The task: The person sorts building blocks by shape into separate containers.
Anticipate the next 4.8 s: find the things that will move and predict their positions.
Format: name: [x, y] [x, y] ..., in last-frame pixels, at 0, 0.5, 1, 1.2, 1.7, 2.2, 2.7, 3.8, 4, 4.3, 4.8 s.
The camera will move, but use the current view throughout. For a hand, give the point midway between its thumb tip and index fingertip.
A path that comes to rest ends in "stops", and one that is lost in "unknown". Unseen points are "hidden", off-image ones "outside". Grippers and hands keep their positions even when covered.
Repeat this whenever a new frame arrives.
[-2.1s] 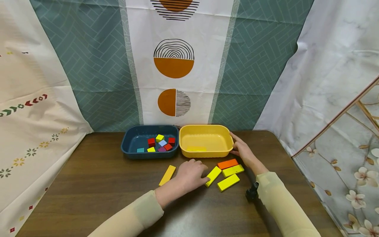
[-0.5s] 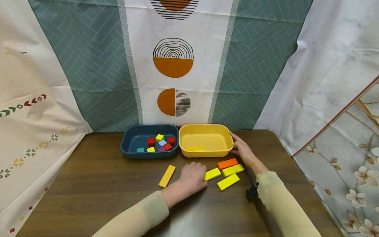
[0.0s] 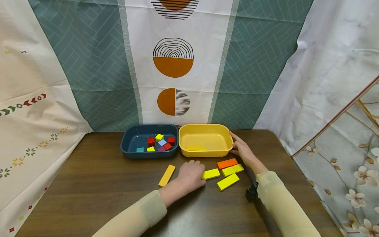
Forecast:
long yellow block: [210, 174] [210, 171] [211, 163] [209, 159] [206, 151] [202, 139] [200, 133] [198, 135] [198, 135] [198, 136] [194, 136]
left hand: [201, 178] [202, 173] [204, 166] [203, 162] [199, 154] [194, 143] [192, 136] [191, 138] [191, 140] [191, 141] [190, 137]

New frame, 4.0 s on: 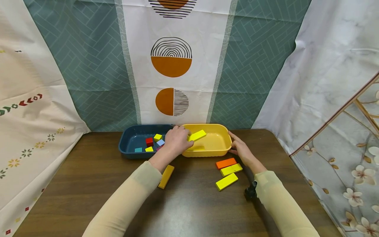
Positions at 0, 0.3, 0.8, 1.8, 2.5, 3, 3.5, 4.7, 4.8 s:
left hand: [190, 139] [190, 141] [188, 137] [191, 137] [200, 141] [208, 148] [212, 156] [219, 179] [220, 181]

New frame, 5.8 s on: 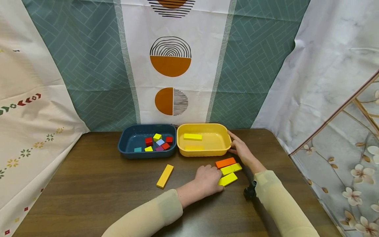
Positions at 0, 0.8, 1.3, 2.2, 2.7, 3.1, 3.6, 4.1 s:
long yellow block: [227, 180] [226, 181] [224, 178] [220, 168] [217, 160] [215, 153] [208, 144] [203, 137]
left hand: [219, 185] [217, 184] [215, 181] [212, 171] [209, 162] [206, 156] [201, 148] [195, 140]

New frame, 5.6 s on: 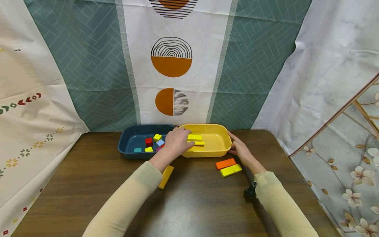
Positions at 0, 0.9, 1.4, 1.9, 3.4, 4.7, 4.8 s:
left hand: [191, 138] [191, 138] [193, 139] [186, 144] [163, 178] [159, 184] [158, 183]

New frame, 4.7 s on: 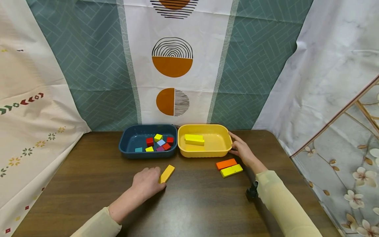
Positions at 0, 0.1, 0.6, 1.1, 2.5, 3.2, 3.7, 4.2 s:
long light orange block: [166, 175] [167, 175] [167, 175] [171, 175] [187, 158] [193, 143] [194, 134] [194, 129]
left hand: [159, 183] [159, 183] [159, 182] [162, 180] [179, 163] [185, 148] [186, 139] [186, 134]

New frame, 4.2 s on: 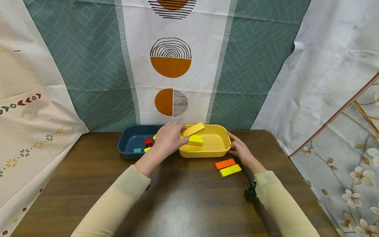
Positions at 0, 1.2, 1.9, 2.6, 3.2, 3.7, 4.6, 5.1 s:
long light orange block: [193, 130] [196, 135] [192, 143] stops
left hand: [185, 134] [188, 138] [188, 137] [188, 137] [191, 138] [197, 140] [205, 147] [208, 149]

